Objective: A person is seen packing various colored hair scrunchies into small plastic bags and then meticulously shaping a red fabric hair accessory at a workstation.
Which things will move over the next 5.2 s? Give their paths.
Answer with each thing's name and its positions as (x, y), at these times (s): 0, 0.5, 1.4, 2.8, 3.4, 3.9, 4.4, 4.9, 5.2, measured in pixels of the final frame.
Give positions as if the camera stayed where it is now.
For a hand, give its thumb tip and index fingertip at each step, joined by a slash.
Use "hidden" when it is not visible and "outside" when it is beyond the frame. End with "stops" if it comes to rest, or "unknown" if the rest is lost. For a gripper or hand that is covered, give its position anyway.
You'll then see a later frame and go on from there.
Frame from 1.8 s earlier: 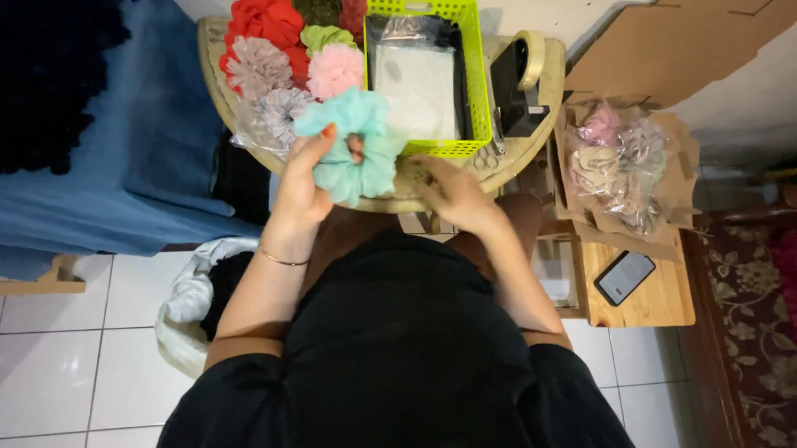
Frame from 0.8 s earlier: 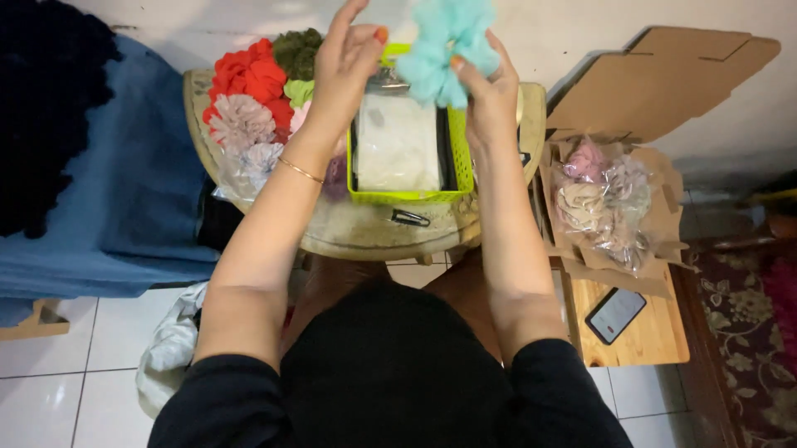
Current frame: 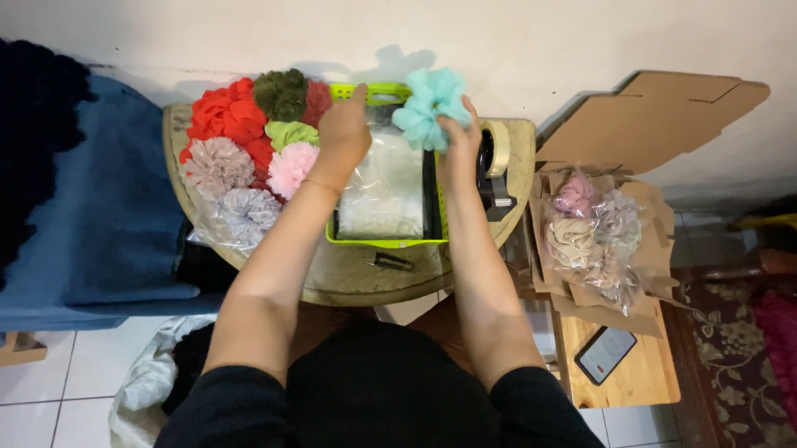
mint green scrunchie: (432, 108) (418, 155) (405, 179) (398, 222) (384, 250) (409, 288) (421, 300) (417, 281) (417, 271)
small clear plastic bag: (381, 174) (363, 148) (367, 182) (398, 197) (390, 205) (390, 241) (386, 259) (398, 233) (405, 219)
left hand: (363, 127)/(362, 89) (361, 117)/(362, 90) (356, 145)/(363, 147) (373, 165)/(388, 155) (371, 167)/(375, 164) (375, 207)/(403, 214) (350, 212)/(346, 235) (354, 229)/(372, 214) (379, 217)/(383, 194)
right hand: (437, 113)/(462, 94) (434, 155)/(427, 112) (429, 174)/(402, 153) (429, 234)/(403, 197) (426, 258)/(392, 242) (441, 280)/(417, 277) (439, 295)/(430, 296) (430, 291)/(432, 275) (440, 272)/(428, 265)

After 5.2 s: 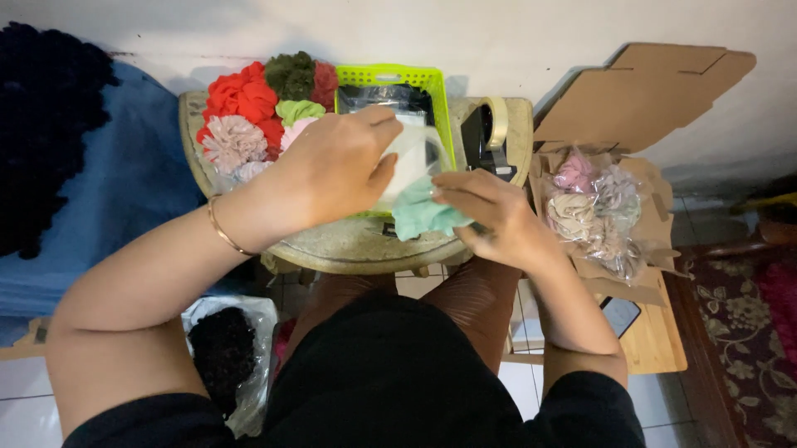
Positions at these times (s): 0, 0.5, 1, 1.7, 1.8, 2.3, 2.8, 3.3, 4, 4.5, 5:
mint green scrunchie: (426, 209) (477, 205) (529, 141) (435, 175) (438, 170) (431, 161) (415, 166) (405, 183) (406, 196) (399, 197) (389, 184)
small clear plastic bag: (413, 162) (406, 134) (410, 156) (416, 157) (412, 150) (411, 157) (399, 166) (402, 172) (403, 188) (395, 179) (387, 166)
left hand: (389, 161)/(392, 142) (375, 129)/(379, 120) (375, 132)/(421, 128) (405, 164)/(419, 155) (385, 156)/(443, 129) (406, 157)/(462, 127) (391, 157)/(461, 118) (384, 134)/(472, 113) (406, 174)/(412, 106) (395, 148)/(404, 134) (372, 140)/(378, 125)
right hand: (447, 209)/(436, 202) (502, 207)/(488, 185) (534, 158)/(598, 139) (487, 164)/(457, 162) (500, 162)/(471, 168) (455, 159)/(460, 157) (432, 229)/(436, 166) (430, 182)/(440, 186) (419, 150)/(429, 147) (416, 154)/(422, 114) (449, 166)/(488, 84)

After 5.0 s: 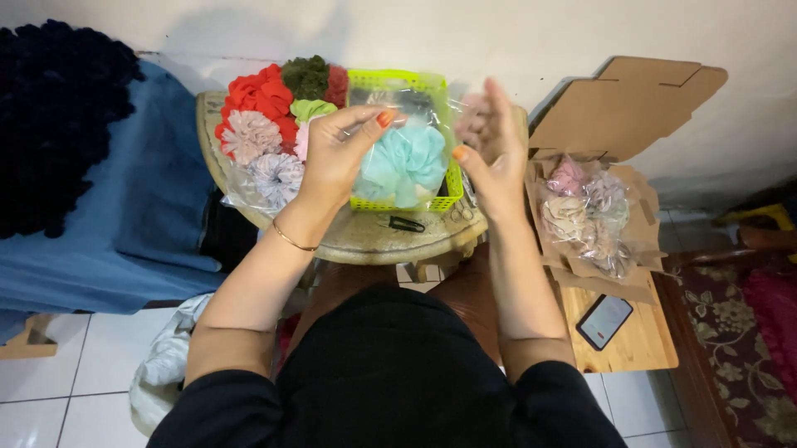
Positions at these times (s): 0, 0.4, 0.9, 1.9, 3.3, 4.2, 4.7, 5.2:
mint green scrunchie: (403, 163) (397, 180) (395, 191) (396, 179) (397, 282) (395, 289) stops
small clear plastic bag: (402, 147) (399, 162) (396, 173) (398, 161) (394, 277) (394, 289) stops
left hand: (390, 122)/(395, 109) (390, 121)/(396, 116) (394, 127)/(401, 124) (382, 125)/(390, 120) (385, 238)/(382, 214) (368, 259)/(366, 264) (363, 259)/(346, 281) (390, 270)/(387, 220)
right hand: (458, 148)/(493, 78) (485, 148)/(498, 96) (456, 161)/(446, 116) (433, 151)/(437, 141) (403, 244)/(413, 212) (423, 255)/(416, 256) (439, 261)/(430, 279) (439, 262)/(426, 282)

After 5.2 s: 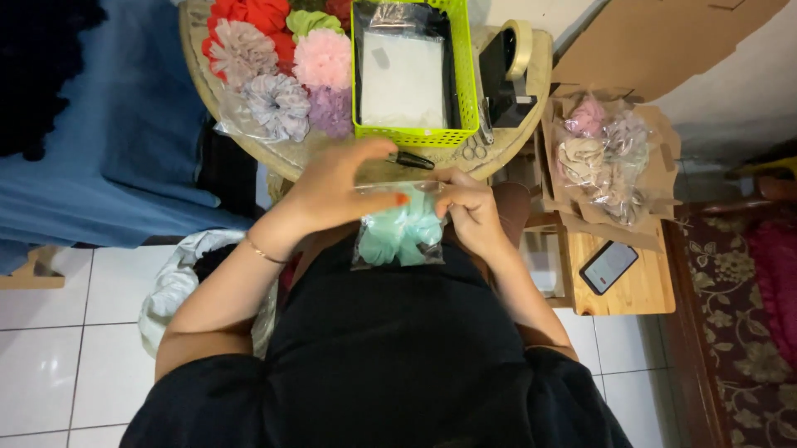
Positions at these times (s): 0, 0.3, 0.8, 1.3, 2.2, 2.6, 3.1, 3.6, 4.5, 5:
mint green scrunchie: (401, 229) (401, 231) (400, 234) (445, 133) (403, 119) (410, 129) (396, 112) (399, 112) (417, 101) (618, 65)
small clear plastic bag: (400, 227) (405, 228) (403, 232) (450, 133) (403, 115) (407, 129) (392, 109) (399, 106) (414, 94) (618, 65)
left hand: (402, 203)/(399, 149) (413, 228)/(404, 189) (408, 242)/(414, 194) (357, 125)/(352, 83) (401, 136)/(389, 90) (417, 142)/(399, 107) (390, 113)/(380, 103) (359, 110)/(373, 102) (412, 126)/(390, 75) (354, 106)/(342, 71)
right hand: (452, 197)/(437, 219) (462, 205)/(464, 222) (419, 235)/(416, 187) (462, 149)/(482, 120) (417, 144)/(464, 73) (440, 122)/(468, 57) (414, 136)/(433, 64) (434, 114)/(439, 63) (426, 115)/(456, 68) (601, 101)/(643, 81)

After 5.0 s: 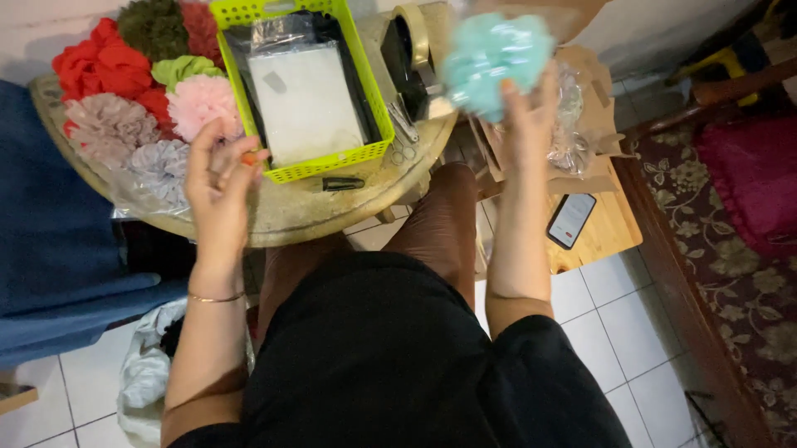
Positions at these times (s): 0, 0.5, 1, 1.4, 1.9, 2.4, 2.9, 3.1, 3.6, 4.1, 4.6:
mint green scrunchie: (496, 65) (556, 100) (549, 84) (510, 75) stops
small clear plastic bag: (496, 65) (557, 97) (548, 82) (510, 74) stops
black thread snips: (341, 184) (341, 184) (341, 184) (341, 184) (341, 184) (341, 184) (324, 193) (327, 190) (323, 87) (305, 96) (302, 100)
left hand: (249, 159)/(222, 126) (231, 153)/(202, 121) (225, 159)/(201, 131) (202, 165)/(186, 145) (188, 204)/(177, 188) (259, 194)/(265, 184) (256, 195)/(264, 187) (254, 196)/(263, 187) (256, 195)/(264, 188) (137, 128)/(149, 112) (135, 78)/(120, 62)
right hand: (505, 83)/(545, 46) (554, 101)/(583, 104) (550, 81)/(574, 85) (562, 87)/(596, 66) (505, 70)/(513, 35) (343, 197)/(329, 191) (333, 195)/(322, 184) (331, 201)/(325, 199) (331, 96)/(321, 84) (329, 105)/(306, 91) (318, 106)/(301, 95)

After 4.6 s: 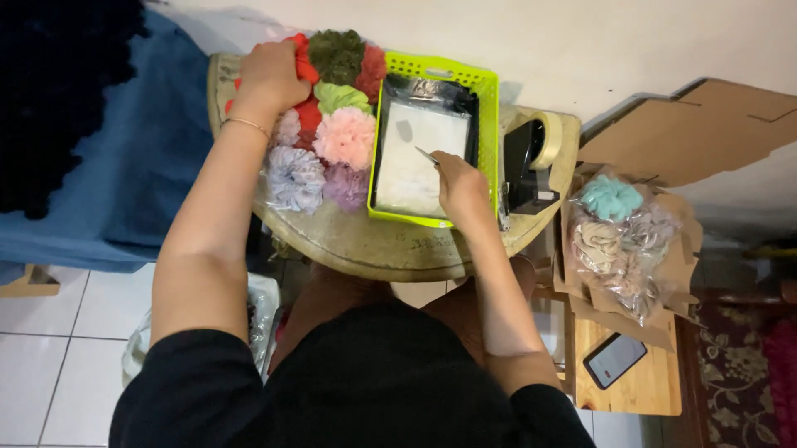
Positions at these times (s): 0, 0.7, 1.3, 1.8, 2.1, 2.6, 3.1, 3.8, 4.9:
black thread snips: (430, 157) (435, 153) (476, 146) (475, 153) (477, 156) (536, 209) hidden hidden (464, 269)
red fabric scrunchie: (294, 62) (260, 33) (390, 85) (289, 44) (331, 63) (448, 183) (446, 245) (434, 260) (425, 266)
left hand: (300, 82)/(294, 65) (245, 13)/outside (350, 81)/(365, 57) (280, 26)/(264, 14) (297, 61)/(297, 46) (444, 195)/(453, 157) (437, 273)/(451, 224) (424, 289)/(426, 206) (412, 285)/(422, 216)
right hand: (442, 168)/(432, 153) (444, 165)/(441, 148) (469, 153)/(479, 132) (469, 154)/(468, 138) (472, 155)/(465, 143) (555, 216)/(526, 187) (474, 279)/(454, 248) (470, 287)/(456, 275) (470, 293)/(450, 270)

